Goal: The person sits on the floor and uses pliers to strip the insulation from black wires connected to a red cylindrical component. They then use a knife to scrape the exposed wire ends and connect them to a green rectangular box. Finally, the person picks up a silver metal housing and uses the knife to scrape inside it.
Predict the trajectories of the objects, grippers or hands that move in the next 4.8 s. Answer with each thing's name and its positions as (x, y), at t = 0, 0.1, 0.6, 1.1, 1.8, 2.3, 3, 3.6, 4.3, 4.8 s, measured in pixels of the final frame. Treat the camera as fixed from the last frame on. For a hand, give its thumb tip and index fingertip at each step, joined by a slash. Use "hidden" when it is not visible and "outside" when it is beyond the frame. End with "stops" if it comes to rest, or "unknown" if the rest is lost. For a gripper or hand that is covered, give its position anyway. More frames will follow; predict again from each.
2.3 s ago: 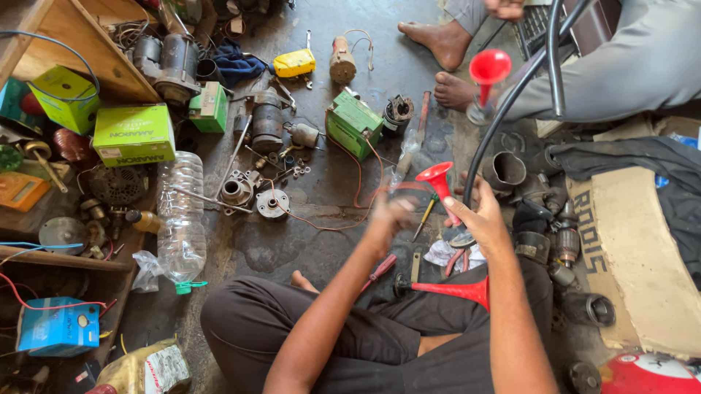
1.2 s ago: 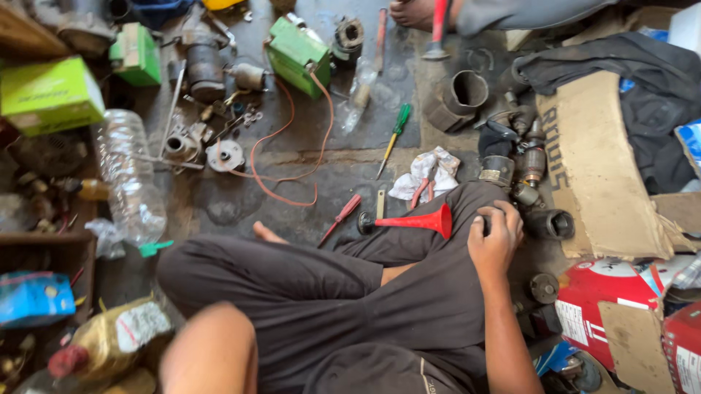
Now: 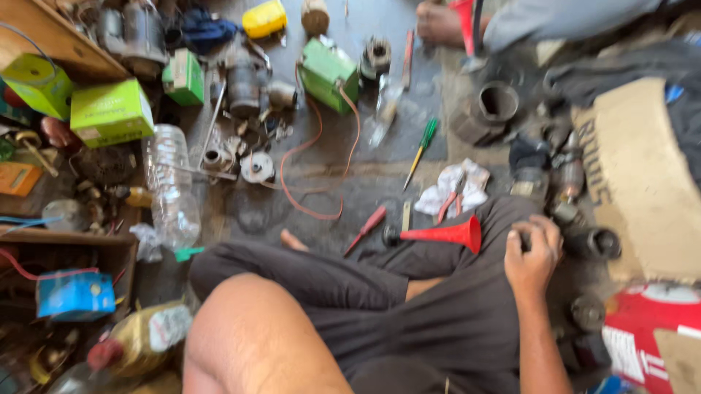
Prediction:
long red trumpet horn with metal bracket: (440, 233) (440, 233) (429, 227) (532, 186) (556, 242) stops
red-handled screwdriver: (367, 228) (367, 228) (374, 209) (370, 189) (381, 122) (194, 100) (187, 162) (203, 182) (221, 205) (221, 205)
clear plastic bag: (387, 109) (387, 109) (387, 109) (387, 109) (387, 93) (252, 86) (169, 154) (210, 148) (236, 145) (248, 132)
red-handled pliers: (452, 200) (452, 200) (452, 200) (452, 200) (452, 200) (452, 200) (451, 165) (472, 162) (446, 169) (434, 173)
left hand: (422, 236)/(423, 197) (419, 252)/(422, 214) (371, 225)/(367, 200) (370, 197)/(365, 181) (391, 119)/(384, 120) (203, 105)/(202, 103) (201, 155)/(144, 157) (205, 151)/(171, 150) (311, 166)/(309, 161) (335, 204)/(326, 186)
right hand: (512, 232)/(516, 226) (513, 231)/(518, 224) (414, 241)/(416, 221) (505, 190)/(508, 172) (475, 206)/(480, 199) (480, 190)/(487, 185) (448, 175)/(461, 161) (464, 157)/(467, 169) (447, 189)/(445, 182) (434, 202)/(433, 192)

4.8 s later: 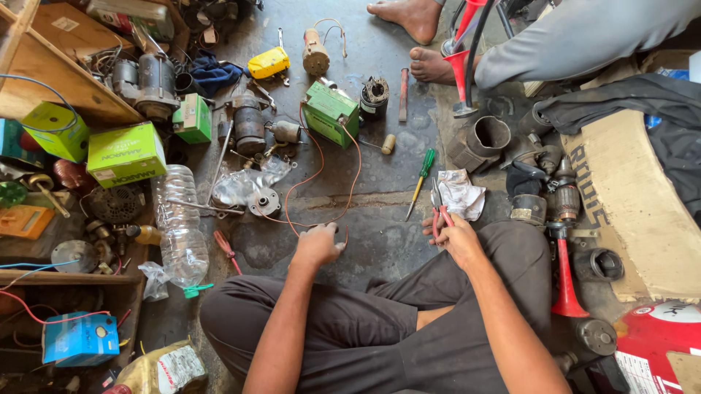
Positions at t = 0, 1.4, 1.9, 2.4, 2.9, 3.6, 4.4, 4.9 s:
red air horn assembly with compressor and black hose: (461, 53) (461, 53) (461, 53) (461, 53) (451, 62) (448, 202) (403, 247) (392, 252)
red-handled pliers: (440, 210) (441, 214) (449, 207) (458, 204) (459, 213) (463, 293) (445, 284) (418, 272)
left hand: (344, 246)/(333, 229) (344, 247)/(331, 229) (426, 134)/(423, 122) outside (475, 83)/(454, 77) (462, 266)/(449, 255) (408, 285)/(416, 283) (416, 295)/(413, 283)
right hand: (442, 238)/(440, 228) (438, 235)/(436, 225) (448, 230)/(436, 206) (446, 239)/(437, 225) (453, 246)/(450, 236) (473, 326)/(456, 303) (470, 322)/(470, 313) (459, 315)/(448, 288)

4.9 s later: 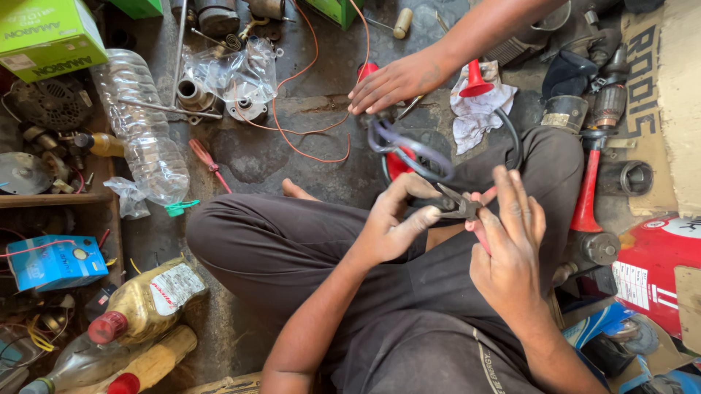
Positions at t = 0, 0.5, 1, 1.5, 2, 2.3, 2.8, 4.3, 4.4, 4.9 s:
red air horn assembly with compressor and black hose: (400, 153) (376, 156) (374, 159) (376, 162) (393, 201) (383, 183) (372, 161) (363, 137) (367, 135) (370, 137)
red-handled pliers: (469, 209) (449, 198) (441, 204) (454, 192) hidden hidden hidden (467, 96) stops
flat knife blade with yellow end: hidden hidden hidden hidden hidden hidden hidden (194, 351) (220, 331) (338, 205)
left hand: (435, 213)/(433, 198) (425, 204)/(428, 190) (419, 214)/(422, 196) (408, 196)/(412, 186) (381, 226)/(375, 204) outside/(130, 391) outside outside (221, 384)/(213, 373) (304, 259)/(299, 244)
right hand: (483, 235)/(475, 205) (461, 228)/(452, 192) (448, 225)/(446, 203) (468, 205)/(459, 189) (390, 190)/(389, 173) (363, 207)/(366, 201) (360, 191)/(371, 195) (348, 68)/(358, 65) (352, 63)/(362, 63) (356, 63)/(372, 60)

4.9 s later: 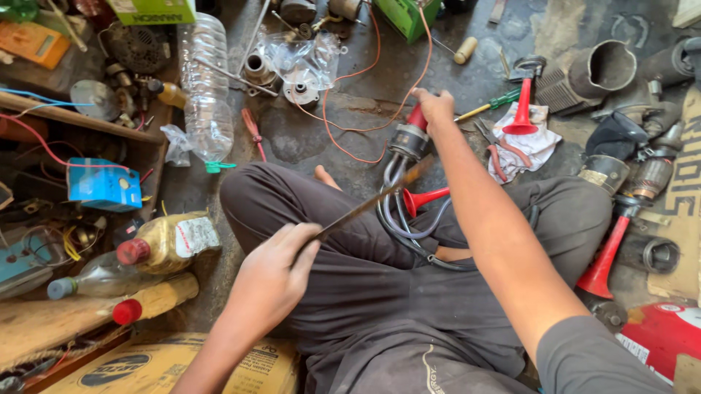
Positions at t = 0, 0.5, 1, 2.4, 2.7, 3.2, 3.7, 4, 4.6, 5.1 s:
flat knife blade with yellow end: (361, 208) (401, 243) (464, 155) (419, 69) (415, 73) (418, 79) (479, 171) (506, 251) (464, 243) (458, 237)
left hand: (317, 247)/(316, 232) (399, 257)/(413, 242) (382, 245)/(383, 217) (404, 213)/(394, 214) (408, 217)/(392, 219) (408, 213)/(406, 206) (425, 237)/(428, 224) (444, 230)/(444, 221) (444, 225)/(443, 215) (444, 226)/(438, 215)
right hand: (412, 88)/(428, 89) (442, 280)/(432, 242) (454, 161)/(451, 155) (388, 99)/(424, 95) (383, 105)/(422, 100) (385, 108)/(424, 104) (471, 152)/(483, 163) (501, 257)/(505, 250) (462, 255)/(469, 230) (457, 258)/(467, 227)

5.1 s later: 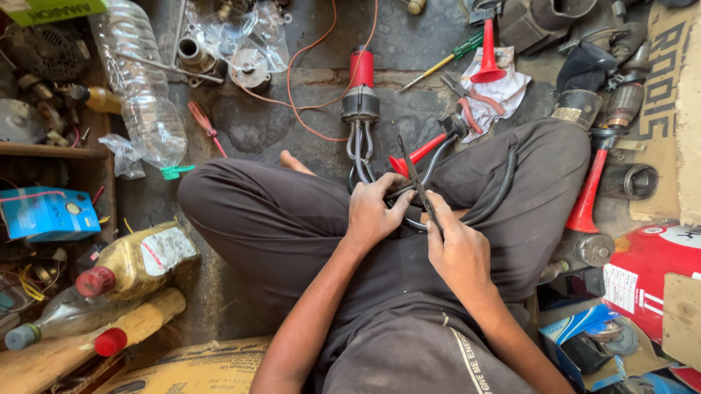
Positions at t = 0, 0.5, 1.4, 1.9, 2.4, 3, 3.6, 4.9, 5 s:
flat knife blade with yellow end: (427, 202) (419, 190) (423, 191) (422, 187) (424, 187) (427, 200) (421, 181) (422, 194) (423, 201)
left hand: (412, 194)/(404, 184) (411, 191)/(405, 180) (417, 199)/(413, 188) (420, 200)/(416, 187) (415, 187)/(411, 177) (416, 192)/(414, 179) (415, 193)/(413, 180) (408, 184)/(403, 175) (405, 179)/(401, 169)
right hand: (429, 224)/(433, 191) (423, 222)/(425, 190) (422, 205)/(424, 175) (426, 207)/(426, 176) (426, 213)/(428, 181) (429, 230)/(430, 200) (422, 202)/(425, 171) (422, 212)/(420, 181) (422, 210)/(420, 178)

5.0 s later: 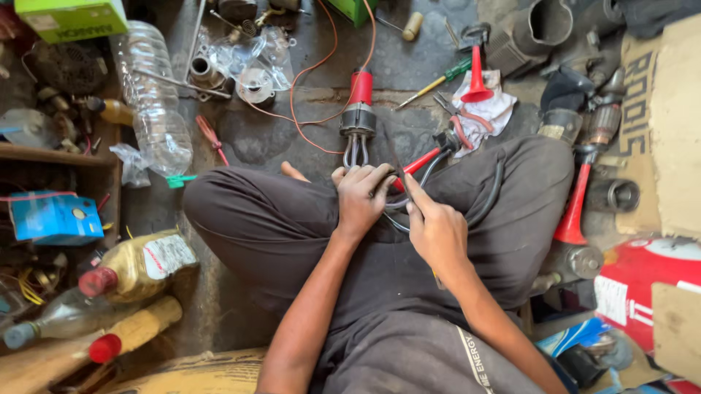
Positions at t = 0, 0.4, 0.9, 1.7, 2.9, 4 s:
red air horn assembly with compressor and black hose: (357, 144) (354, 139) (348, 133) (353, 141) (354, 137) (352, 131)
left hand: (394, 176)/(389, 166) (393, 173)/(391, 162) (398, 179)/(396, 167) (400, 184)/(397, 171) (407, 187)/(402, 177) (402, 179)/(400, 166)

